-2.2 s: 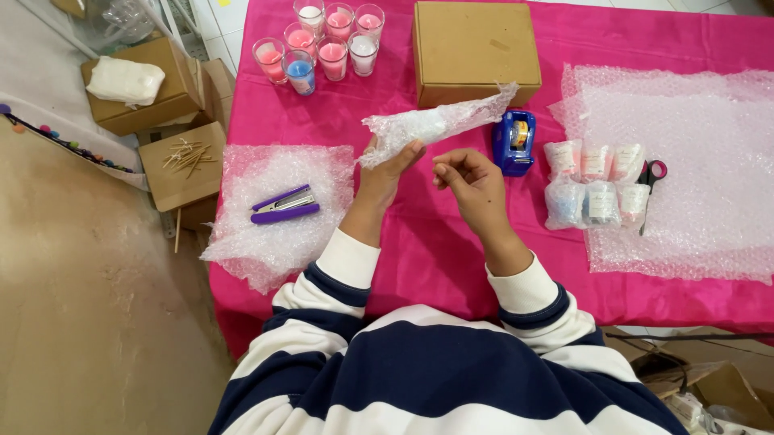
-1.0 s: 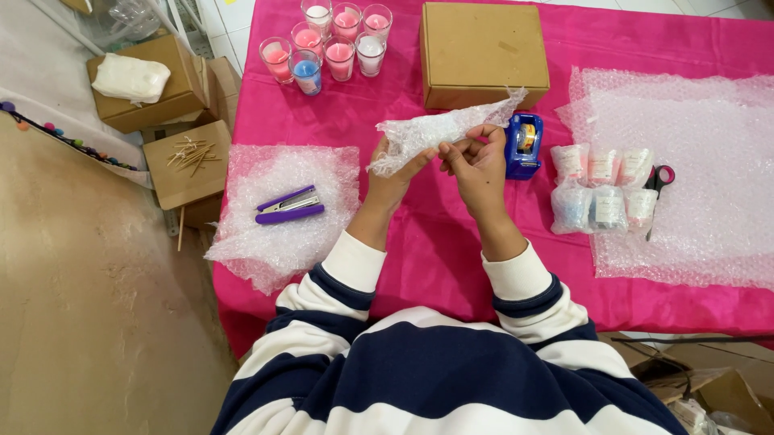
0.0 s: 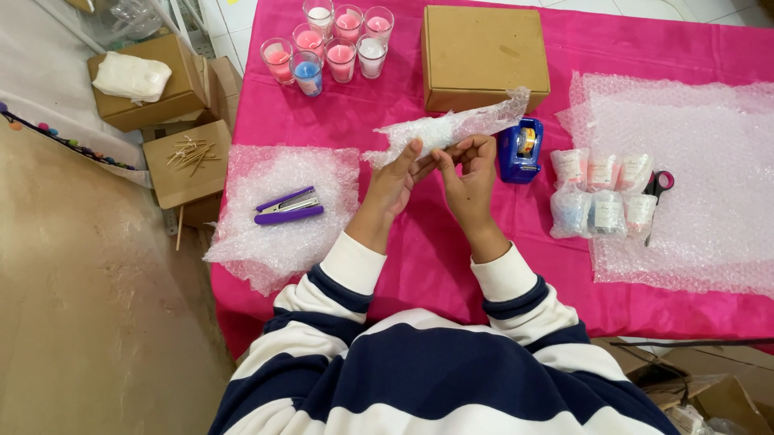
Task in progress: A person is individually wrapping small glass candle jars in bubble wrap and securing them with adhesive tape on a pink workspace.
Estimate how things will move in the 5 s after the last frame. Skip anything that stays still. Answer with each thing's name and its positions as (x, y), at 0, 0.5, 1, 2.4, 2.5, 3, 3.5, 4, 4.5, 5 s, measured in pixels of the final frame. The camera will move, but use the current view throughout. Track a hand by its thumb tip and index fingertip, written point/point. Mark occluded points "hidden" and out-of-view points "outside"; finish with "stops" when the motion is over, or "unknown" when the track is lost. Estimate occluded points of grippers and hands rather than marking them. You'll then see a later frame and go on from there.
white candle jar in bubble wrap: (431, 133) (425, 139) (453, 145) (449, 141) (449, 142) (457, 156) (460, 163) (441, 143) (451, 143) (449, 147)
left hand: (422, 139)/(429, 140) (429, 155)/(407, 135) (442, 164)/(430, 136) (442, 158)/(425, 128) (444, 160)/(423, 128) (439, 164)/(435, 139) (452, 181)/(444, 144) (449, 166)/(422, 134) (447, 161)/(437, 136) (450, 165)/(440, 149)
right hand: (437, 150)/(461, 146) (437, 152)/(463, 111) (436, 176)/(458, 140) (448, 167)/(472, 136) (447, 166)/(476, 136) (485, 152)/(498, 125) (511, 146)/(503, 146) (449, 167)/(464, 149) (463, 158)/(469, 141) (470, 158)/(477, 134)

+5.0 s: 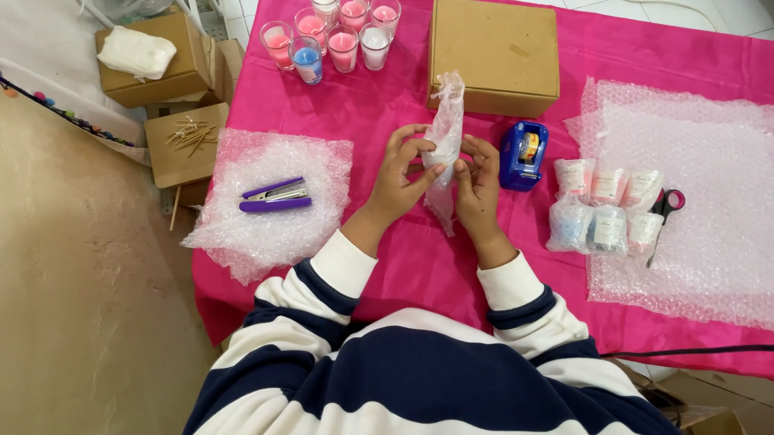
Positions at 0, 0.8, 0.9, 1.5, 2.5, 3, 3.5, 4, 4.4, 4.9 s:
white candle jar in bubble wrap: (443, 147) (436, 153) (436, 153) (433, 156) (441, 179) (441, 184) (439, 186) (437, 184) (438, 183) (435, 174)
left hand: (443, 167)/(434, 149) (433, 157)/(435, 149) (431, 155)/(435, 146) (427, 154)/(430, 138) (442, 183)/(448, 165) (429, 182)/(436, 172) (428, 181)/(434, 172) (452, 192)/(449, 167) (455, 196)/(442, 162) (454, 194)/(435, 152)
right hand: (465, 161)/(473, 136) (435, 177)/(450, 148) (435, 176)/(449, 148) (432, 176)/(447, 149) (447, 164)/(463, 139) (454, 161)/(463, 149) (471, 164)/(455, 155) (451, 170)/(458, 155) (448, 176)/(457, 154) (457, 166)/(443, 169)

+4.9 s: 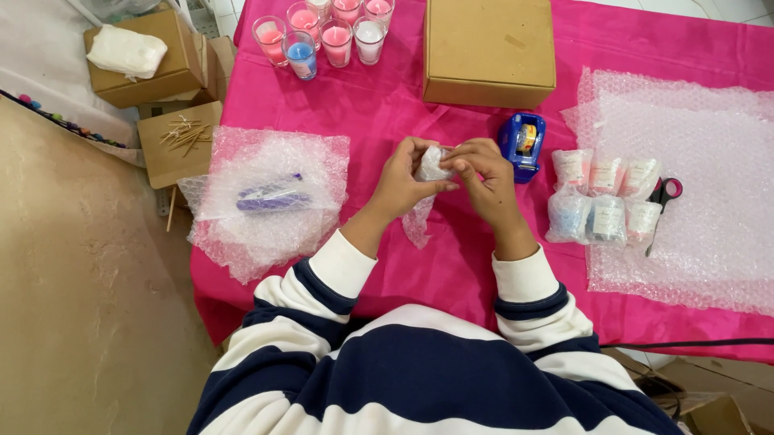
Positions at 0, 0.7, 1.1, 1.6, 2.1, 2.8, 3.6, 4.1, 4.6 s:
white candle jar in bubble wrap: (433, 168) (430, 161) (430, 159) (432, 160) (435, 162) (432, 161) (434, 163) (434, 160) (417, 148)
left hand: (452, 187)/(432, 146) (457, 177)/(436, 143) (451, 175)/(432, 141) (454, 177)/(435, 141) (460, 180)/(437, 144) (456, 176)/(435, 142) (458, 180)/(438, 145) (458, 177)/(435, 140) (439, 163)/(405, 128)
right hand: (455, 159)/(440, 163) (440, 176)/(432, 171) (440, 180)/(437, 175) (433, 181)/(426, 168) (458, 173)/(451, 163) (444, 181)/(436, 176) (451, 175)/(447, 164) (452, 175)/(451, 161) (418, 188)/(453, 138)

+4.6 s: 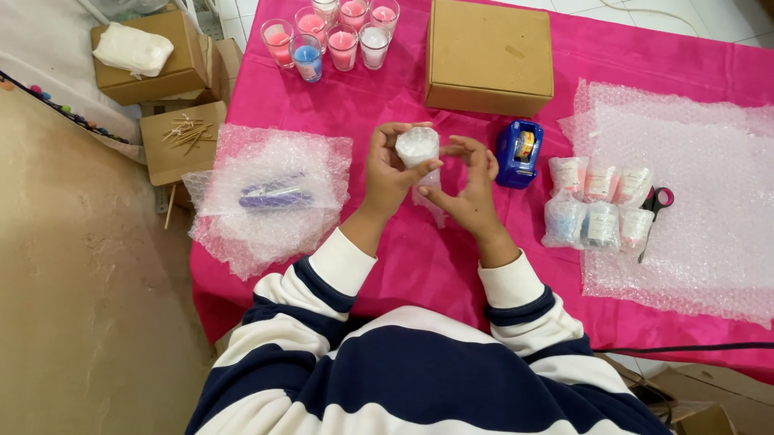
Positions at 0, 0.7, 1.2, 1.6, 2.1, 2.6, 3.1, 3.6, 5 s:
white candle jar in bubble wrap: (418, 150) (421, 150) (432, 151) (446, 164) (443, 172) (443, 184) (449, 184) (444, 183) (435, 189)
left hand: (440, 165)/(408, 130) (407, 133)/(395, 122) (423, 144)/(413, 131) (436, 155)/(433, 130) (443, 165)/(441, 144) (451, 168)/(449, 155) (453, 189)/(452, 165) (448, 183)/(445, 169) (439, 174)/(434, 164)
right hand: (418, 189)/(454, 141) (469, 162)/(476, 151) (439, 166)/(458, 141) (456, 156)/(457, 140) (457, 152)/(453, 148) (461, 158)/(464, 157) (458, 166)/(463, 166) (465, 160)/(464, 144) (432, 179)/(441, 166)

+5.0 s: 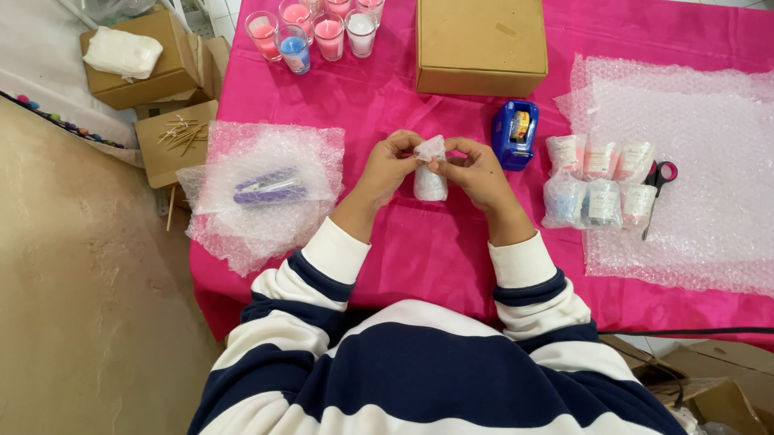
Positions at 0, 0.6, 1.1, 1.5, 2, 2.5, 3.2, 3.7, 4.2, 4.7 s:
white candle jar in bubble wrap: (431, 175) (438, 166) (427, 173) (429, 171) (428, 163) (422, 155) (422, 148) (403, 119) (412, 127) (415, 134)
left hand: (433, 160)/(428, 149) (419, 128)/(433, 149) (424, 136)/(434, 158) (425, 144)/(431, 157) (417, 134)/(428, 146) (419, 134)/(425, 145) (427, 144)/(426, 140) (415, 130)/(391, 102) (432, 142)/(397, 101) (431, 146)/(402, 118)
right hand: (426, 165)/(435, 151) (448, 155)/(446, 139) (436, 160)/(428, 149) (438, 156)/(427, 148) (432, 182)/(423, 142) (430, 175)/(424, 145) (434, 163)/(433, 152) (451, 137)/(458, 126) (435, 146)/(437, 144) (431, 147)/(430, 134)

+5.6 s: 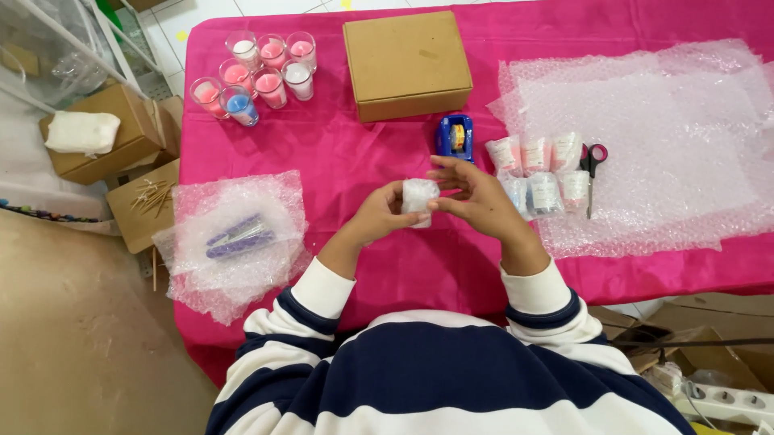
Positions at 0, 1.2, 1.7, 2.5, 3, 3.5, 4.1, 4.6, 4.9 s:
white candle jar in bubble wrap: (418, 201) (399, 198) (396, 196) (397, 197) (395, 196) (354, 179) (342, 175) (361, 179) (381, 184)
black and pink scissors: (590, 170) (625, 169) (633, 157) (432, 204) (435, 201) (440, 192) (430, 199) stops
left hand: (426, 221)/(420, 187) (408, 200)/(415, 196) (405, 205)/(409, 188) (409, 212)/(397, 184) (409, 212)/(395, 181) (366, 183)/(370, 172) (349, 172)/(358, 170) (369, 177)/(377, 172) (386, 187)/(383, 165)
right hand: (429, 208)/(434, 156) (653, 161)/(640, 149) (626, 176)/(638, 164) (459, 232)/(459, 197) (471, 215)/(466, 200) (469, 204)/(473, 193) (384, 179)/(375, 176) (583, 148)/(577, 141) (460, 175)/(464, 163)

